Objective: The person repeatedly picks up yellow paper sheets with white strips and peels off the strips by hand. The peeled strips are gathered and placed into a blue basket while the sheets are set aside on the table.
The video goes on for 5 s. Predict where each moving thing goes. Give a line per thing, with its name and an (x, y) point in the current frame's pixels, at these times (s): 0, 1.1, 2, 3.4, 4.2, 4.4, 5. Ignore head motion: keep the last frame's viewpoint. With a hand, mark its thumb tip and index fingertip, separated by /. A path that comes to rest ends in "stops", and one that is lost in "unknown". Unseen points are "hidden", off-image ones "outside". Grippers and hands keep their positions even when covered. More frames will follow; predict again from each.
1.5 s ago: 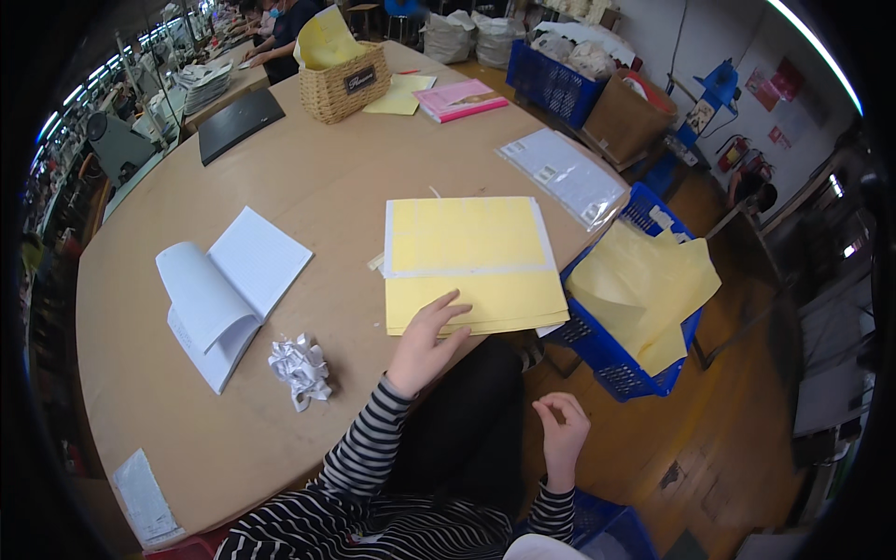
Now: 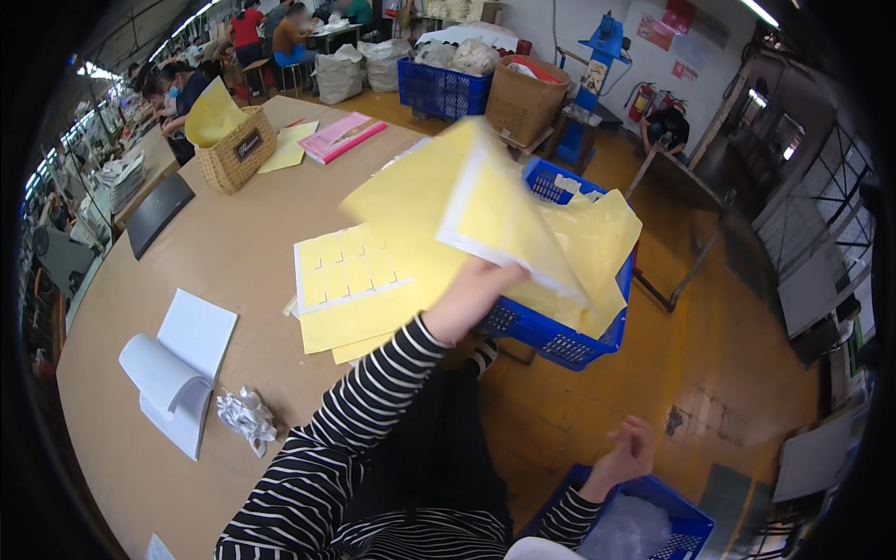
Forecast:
yellow backing sheet with white border: (469, 213) (450, 411) (457, 415) (450, 410) (449, 415) (454, 415) (464, 438)
bunch of peeled white strips: hidden hidden hidden hidden (439, 430) (468, 421) (531, 394)
left hand: (515, 268)/(521, 248) (421, 416)/(425, 404) (435, 426)/(438, 421) (435, 439)/(438, 425) (422, 425)/(424, 418) (419, 425)/(421, 423) (418, 431)/(418, 435)
right hand: (626, 427)/(629, 429) (428, 428)/(428, 420) (446, 426)/(448, 422) (442, 424)/(439, 431) (447, 423)/(446, 419) (475, 407)/(470, 408) (578, 390)/(573, 386)

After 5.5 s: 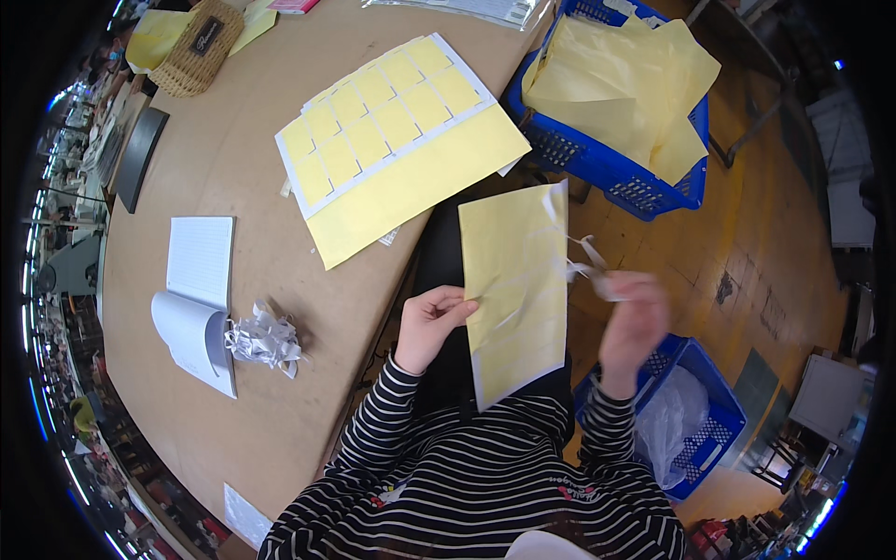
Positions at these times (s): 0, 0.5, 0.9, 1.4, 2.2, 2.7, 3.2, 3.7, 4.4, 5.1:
yellow backing sheet with white border: (518, 291) (502, 300) (514, 279) (514, 277) (495, 289) (487, 289) (498, 317) (495, 329) (464, 309) (543, 278)
bunch of peeled white strips: (594, 276) (513, 259) (635, 243) (541, 277) (629, 318) (581, 305) (742, 322) (607, 321) (510, 253) (695, 295)
left hand: (471, 305)/(472, 299) (484, 311)/(485, 304) (444, 305)/(451, 298) (468, 279)/(473, 276) (436, 261)/(441, 256) (422, 273)/(423, 268) (424, 274)/(421, 266) (415, 277)/(422, 267) (391, 288)/(400, 291) (438, 258)/(439, 256)
right hand: (623, 307)/(623, 296) (505, 307)/(507, 295) (665, 257)/(656, 244) (507, 336)/(501, 313) (663, 348)/(671, 337) (542, 382)/(551, 369) (764, 339)/(775, 326) (619, 281)/(620, 260) (498, 242)/(498, 239) (708, 284)/(712, 262)

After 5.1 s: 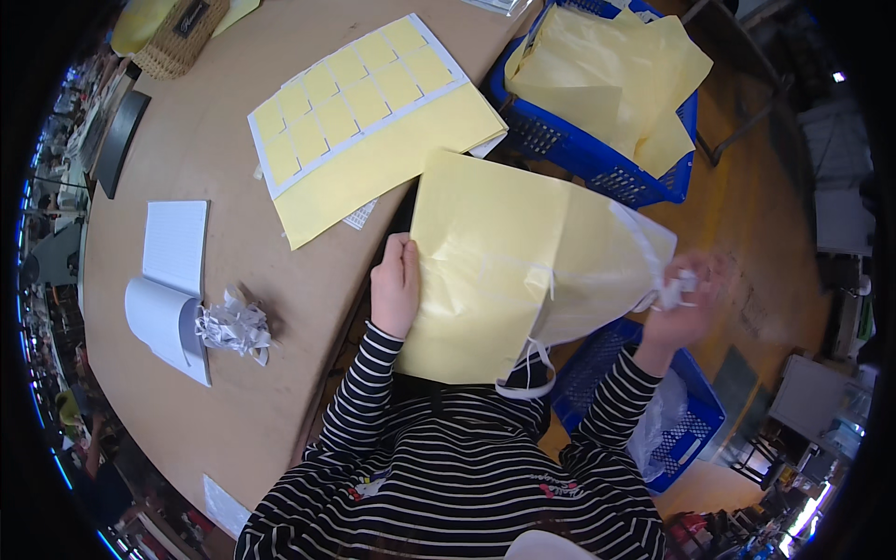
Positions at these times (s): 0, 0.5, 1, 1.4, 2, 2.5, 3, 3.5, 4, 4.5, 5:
yellow backing sheet with white border: (518, 266) (464, 273) (458, 273) (462, 273) (520, 282) (500, 291) (594, 252) (508, 255) (512, 275) (516, 262) (504, 284)
bunch of peeled white strips: (676, 290) (487, 249) (484, 251) (482, 247) (675, 284) (601, 229) (653, 234) (553, 241) (559, 262) (520, 318) (523, 290)
left hand: (410, 243)/(412, 242) (427, 277)/(399, 250) (426, 275)/(404, 250) (426, 275)/(404, 252) (420, 279)/(406, 257) (392, 295)/(403, 290) (494, 345)/(503, 264) (473, 303)/(467, 247) (473, 312)/(473, 250) (465, 304)/(402, 210) (451, 304)/(418, 228)
right hand: (691, 279)/(695, 257) (454, 287)/(458, 270) (457, 283)/(464, 279) (472, 270)/(474, 265) (690, 279)/(693, 269) (591, 222)/(597, 213) (634, 233)/(643, 224) (552, 244)/(548, 230) (574, 278)/(566, 273) (544, 315)/(536, 297) (514, 321)/(518, 268)

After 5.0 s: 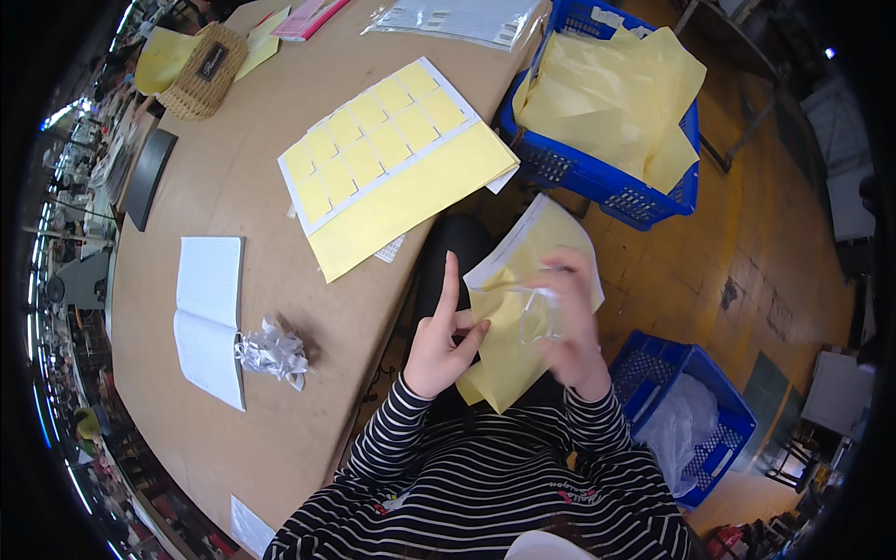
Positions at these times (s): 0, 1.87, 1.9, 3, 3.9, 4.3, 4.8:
yellow backing sheet with white border: (524, 305) (537, 315) (532, 318) (522, 304) (515, 304) (506, 293) (460, 264)
bunch of peeled white strips: (540, 308) (523, 296) (510, 310) (754, 301) (556, 294) (709, 291) (551, 294)
left hand: (478, 328)/(443, 259) (431, 358)/(510, 316) (443, 357)/(503, 310) (453, 344)/(468, 325) (473, 341)/(483, 316) (414, 327)/(417, 294) (385, 301)/(377, 264)
right hand: (533, 336)/(535, 289) (521, 314)/(512, 300) (514, 320)/(503, 307) (780, 321)/(786, 298) (579, 290)/(569, 267) (747, 300)/(745, 277) (526, 321)/(537, 275)

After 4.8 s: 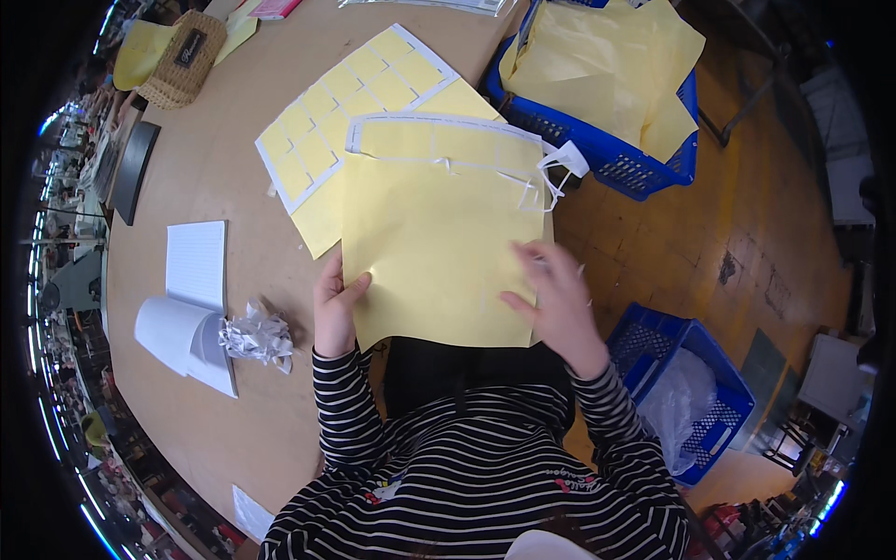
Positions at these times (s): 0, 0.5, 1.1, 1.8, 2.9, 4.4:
yellow backing sheet with white border: (445, 235) (437, 233) (456, 253) (522, 297) (483, 298) (622, 43)
bunch of peeled white strips: (543, 266) (507, 279) (613, 255) (538, 245) (634, 238) (701, 311)
left hand: (369, 278)/(360, 240) (366, 277)/(358, 241) (395, 302)/(382, 250) (468, 351)/(507, 323) (389, 274)/(404, 252) (584, 108)/(588, 94)
right hand: (517, 295)/(527, 246) (481, 298)/(482, 279) (597, 238)/(607, 225) (508, 283)/(513, 269) (687, 233)/(668, 207) (738, 327)/(740, 310)

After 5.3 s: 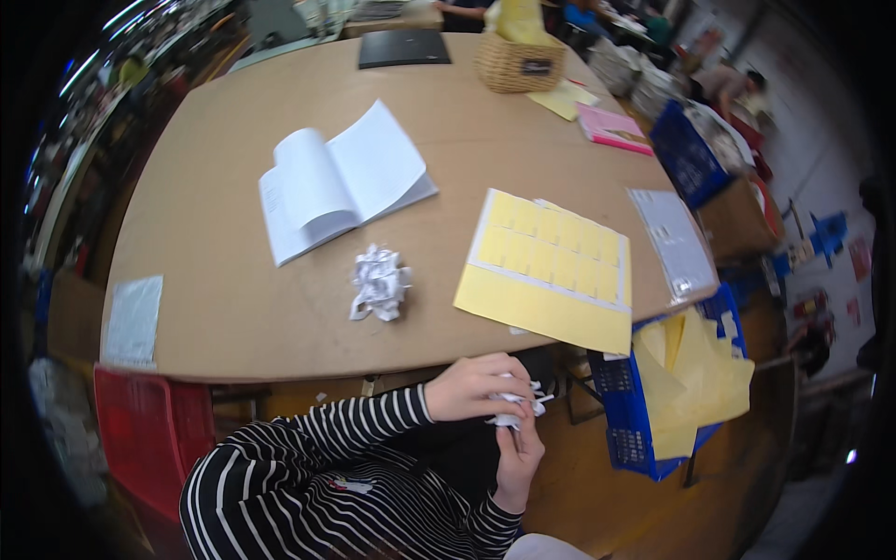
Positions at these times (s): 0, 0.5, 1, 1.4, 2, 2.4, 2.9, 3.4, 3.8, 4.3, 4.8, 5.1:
yellow backing sheet with white border: (549, 272) (549, 272) (549, 272) (549, 272) (549, 272) (549, 272) (551, 279) (588, 406) (558, 494) (496, 440) (503, 448) (508, 445)
bunch of peeled white strips: (518, 403) (412, 266) (405, 263) (403, 267) (404, 269) (387, 267) (387, 264) (396, 270) stops
lined notebook with pink cover: (346, 182) (346, 182) (346, 182) (339, 180) (381, 154) (402, 166) stops
left hand: (518, 411)/(528, 397) (401, 322)/(408, 281) (345, 302)/(360, 279) (308, 239)/(319, 235) (389, 198)/(395, 182) (379, 308)/(396, 288) (377, 323)/(351, 264) (508, 401)/(532, 358) (524, 455)/(541, 437) (491, 395)/(493, 395) (499, 403)/(502, 402) (527, 409)/(530, 409)
right hand: (501, 431)/(522, 398) (398, 318)/(404, 278) (378, 310)/(372, 280) (386, 311)/(409, 273) (393, 320)/(403, 309) (390, 329)/(389, 310) (489, 323)/(497, 308) (636, 441)/(637, 436) (571, 462)/(579, 458) unknown

